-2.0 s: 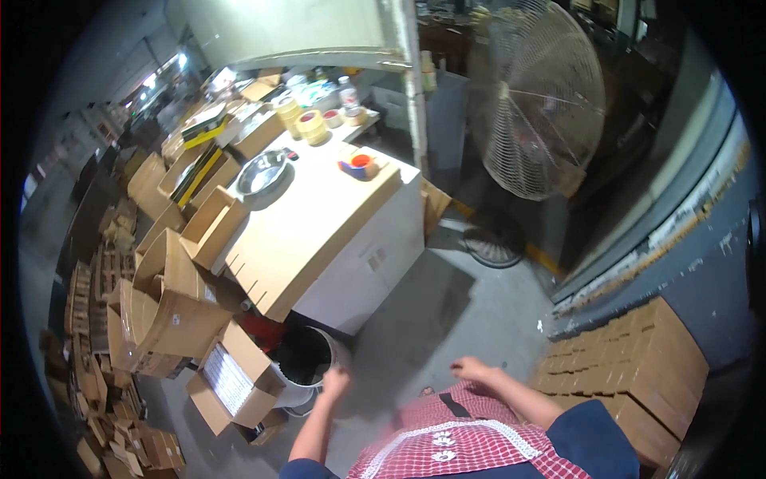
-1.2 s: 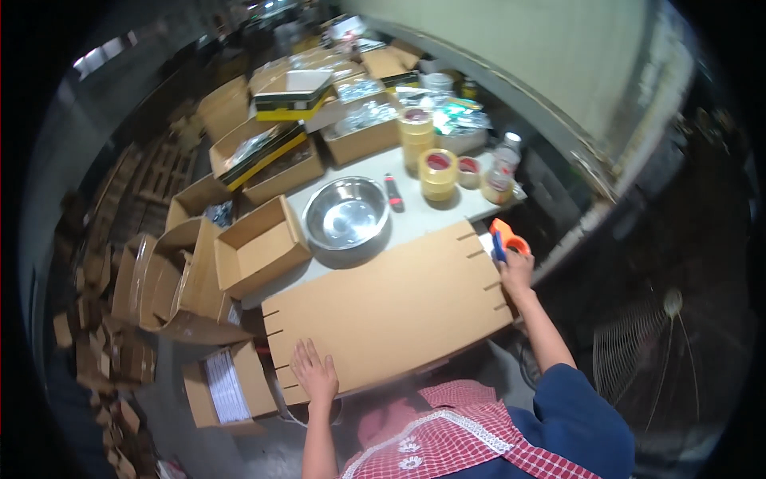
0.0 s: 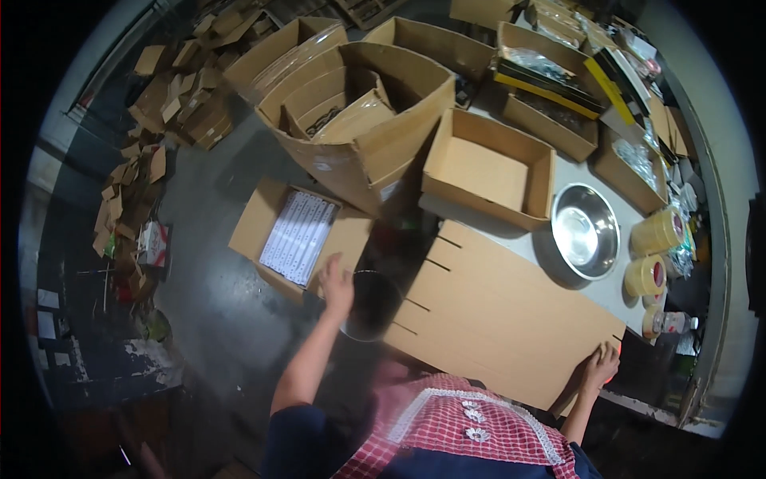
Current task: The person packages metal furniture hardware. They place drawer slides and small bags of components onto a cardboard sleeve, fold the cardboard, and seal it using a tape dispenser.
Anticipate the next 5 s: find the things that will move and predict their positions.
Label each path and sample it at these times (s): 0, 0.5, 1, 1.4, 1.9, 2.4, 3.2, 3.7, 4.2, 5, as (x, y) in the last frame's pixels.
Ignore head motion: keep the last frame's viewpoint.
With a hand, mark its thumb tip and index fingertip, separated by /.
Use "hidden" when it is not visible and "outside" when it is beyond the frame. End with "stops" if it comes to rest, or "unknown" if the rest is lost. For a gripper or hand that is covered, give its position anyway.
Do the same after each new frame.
white drawer slide set: hidden (325, 238) (362, 265) (486, 332) (500, 348) (490, 330) (506, 304) stops
bunch of black metal rods: hidden hidden hidden hidden (388, 322) (368, 337) (350, 338) (499, 327) (508, 327) (506, 319)
left hand: (347, 271)/(339, 256) (321, 265)/(305, 254) (323, 292)/(316, 280) (380, 325)/(382, 321) (389, 319)/(399, 322) (367, 350)/(370, 352) (335, 408)/(335, 418) (414, 301)/(418, 285) (433, 321)/(427, 285) (439, 301)/(440, 271)
right hand: (598, 350)/(605, 344) (465, 310)/(457, 288) (379, 303)/(358, 274) (480, 336)/(480, 310) (492, 342)/(505, 321) (484, 332)/(492, 309) (502, 320)/(510, 292) (498, 331)/(499, 314) (536, 365)/(580, 336) (546, 351)/(573, 336)

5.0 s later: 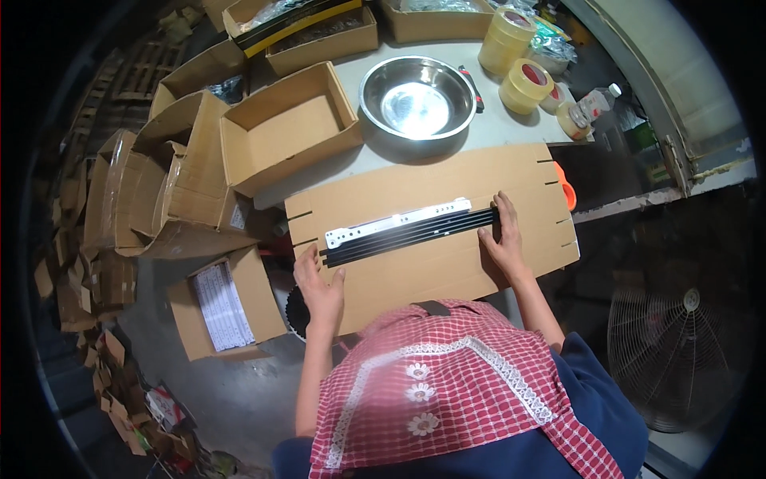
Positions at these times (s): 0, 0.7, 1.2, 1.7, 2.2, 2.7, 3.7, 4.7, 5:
white drawer slide set: (399, 220) (389, 227) (388, 228) (393, 227) (386, 229) stops
yellow and black cardboard hardware box: (287, 17) (287, 17) (287, 17) (287, 17) (287, 17) (287, 17) (293, 8) (302, 111) (311, 117)
left hand: (339, 270)/(315, 246) (338, 269)/(318, 246) (334, 270)/(313, 249) (331, 272)/(313, 251) (333, 270)/(311, 252) (281, 238)/(271, 227) (320, 221)/(307, 217) (282, 174)/(283, 171) (319, 183)/(311, 175)
right hand: (481, 231)/(496, 197) (451, 244)/(447, 216) (476, 239)/(483, 206) (500, 232)/(505, 209) (504, 230)/(509, 201) (427, 105)/(415, 73) (246, 55)/(268, 37) (391, 139)/(355, 109) (308, 85)/(305, 58)

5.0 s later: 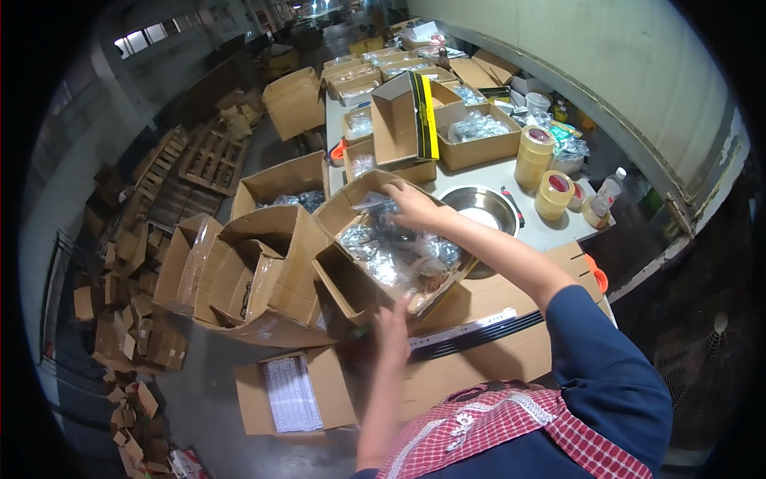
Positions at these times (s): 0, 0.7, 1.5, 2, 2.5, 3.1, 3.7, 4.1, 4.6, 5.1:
clear bag of black casters: (385, 213) (438, 290) (495, 329) (495, 323) (499, 326) (516, 321) (555, 305) stops
clear bag of black casters: hidden hidden hidden hidden hidden hidden hidden (394, 220) (413, 213) (524, 282)
left hand: (405, 296)/(393, 290) (440, 330)/(424, 299) (483, 343)/(471, 330) (489, 340)/(473, 323) (484, 341)/(474, 330) (500, 352)/(494, 333) (449, 292)/(440, 267) (406, 224)/(388, 211) (384, 202)/(390, 197) (458, 281)/(460, 266)
right hand: (389, 216)/(385, 192) (461, 267)/(450, 267) (505, 332)/(500, 314) (495, 331)/(488, 309) (505, 322)/(497, 309) (525, 315)/(509, 313) (558, 296)/(559, 283) (563, 288)/(562, 282) (572, 282)/(564, 272) (546, 261)/(527, 262)

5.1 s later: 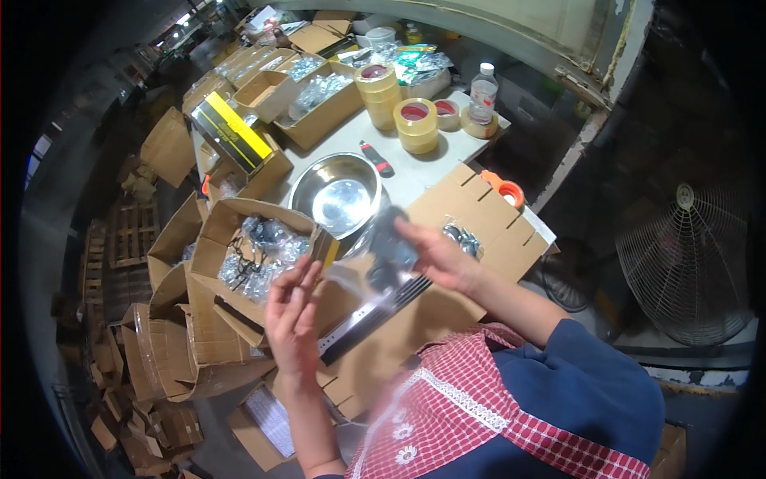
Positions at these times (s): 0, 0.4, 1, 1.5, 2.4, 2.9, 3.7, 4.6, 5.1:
clear bag of black casters: (462, 239) (462, 239) (449, 239) (449, 245) (436, 277) stops
clear bag of black casters: (385, 249) (481, 212) (483, 214) (474, 217) (483, 222) (472, 229) (431, 258) (437, 263) (442, 263)
left hand: (293, 291)/(295, 272) (288, 303)/(281, 286) (490, 258)/(499, 237) (493, 262)/(497, 239) (398, 276)/(403, 256) (473, 262)/(462, 251) (437, 274)/(433, 272) (453, 285)/(416, 249) (452, 285)/(421, 246)
right hand: (401, 217)/(384, 225) (475, 196)/(470, 182) (489, 212)/(473, 191) (478, 219)/(466, 198) (477, 216)/(473, 194) (483, 214)/(478, 180) (439, 261)/(420, 220) (447, 256)/(426, 237) (458, 277)/(432, 240)

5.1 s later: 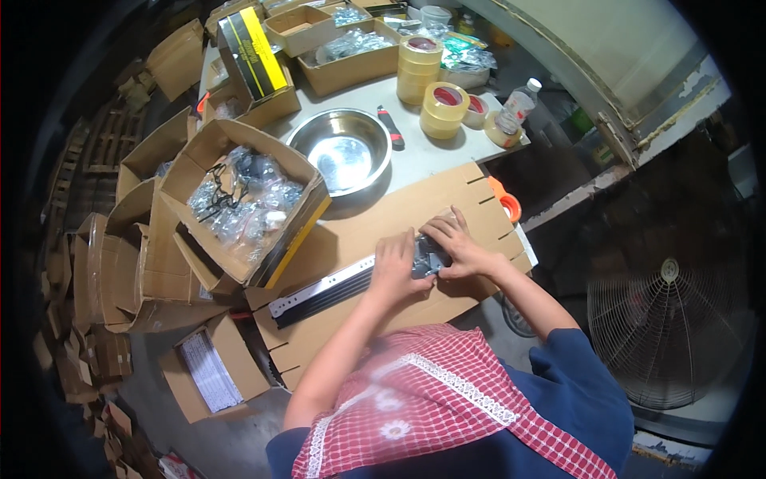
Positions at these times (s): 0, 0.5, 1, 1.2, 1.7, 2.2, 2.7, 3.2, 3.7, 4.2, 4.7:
clear bag of black casters: (429, 254) (454, 240) (450, 247) stops
clear bag of black casters: (245, 168) (242, 169) (239, 171) (236, 166) (230, 158) (433, 218) (470, 227) stops
bunch of black metal hooks: (223, 192) (223, 192) (223, 192) (223, 192) (223, 192) (223, 192) (223, 192) (223, 192) (219, 186) (233, 185) (248, 185)
left hand: (430, 279)/(411, 230) (262, 161)/(267, 148) (251, 189)/(251, 163) (231, 166)/(217, 172) (236, 157)/(228, 159) (396, 244)/(393, 217) (362, 271)/(360, 252) (240, 264)/(231, 245) (241, 258)/(221, 245) (254, 337)/(246, 328) (262, 307)/(259, 298)
right hand: (438, 273)/(424, 228) (447, 256)/(438, 218) (452, 226)/(446, 203) (478, 213)/(474, 193) (428, 214)/(418, 194) (434, 215)/(437, 176) (474, 215)/(474, 204) (438, 212)/(437, 188) (220, 190)/(232, 179) (233, 196)/(245, 182) (244, 184)/(249, 176)

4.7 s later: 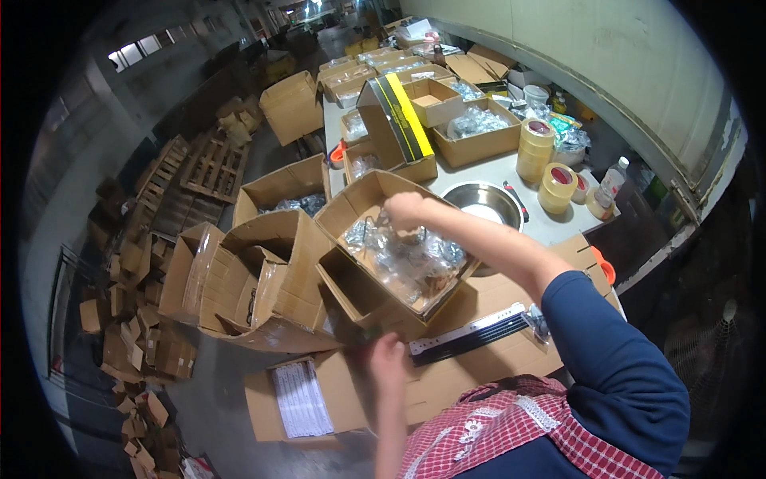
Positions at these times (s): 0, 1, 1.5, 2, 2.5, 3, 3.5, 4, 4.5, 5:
yellow and black cardboard hardware box: (397, 245) (397, 245) (397, 245) (397, 245) (397, 245) (397, 245) (407, 268) (475, 304) (450, 323) (442, 378)
bunch of black metal hooks: (401, 235) (528, 220) (544, 221) stops
clear bag of metal brackets: (360, 235) (360, 237) (371, 215) (505, 329) (507, 331) (515, 329) (516, 332) hidden hidden hidden
left hand: (396, 345)/(392, 337) (394, 241)/(370, 247) (359, 212)/(361, 202) (484, 350)/(476, 336) (492, 342)/(478, 334) (447, 341)/(440, 347) (454, 323)/(440, 317) (365, 385)/(381, 360) (389, 427)/(391, 405) outside/(397, 456)
right hand: (395, 233)/(398, 227) (540, 232)/(538, 228) (539, 230)/(536, 209) (517, 324)/(504, 310) (533, 324)/(527, 300) (526, 340)/(523, 309) (489, 272)/(470, 280) (588, 284)/(557, 259) (552, 249)/(542, 217) (476, 427)/(468, 414)

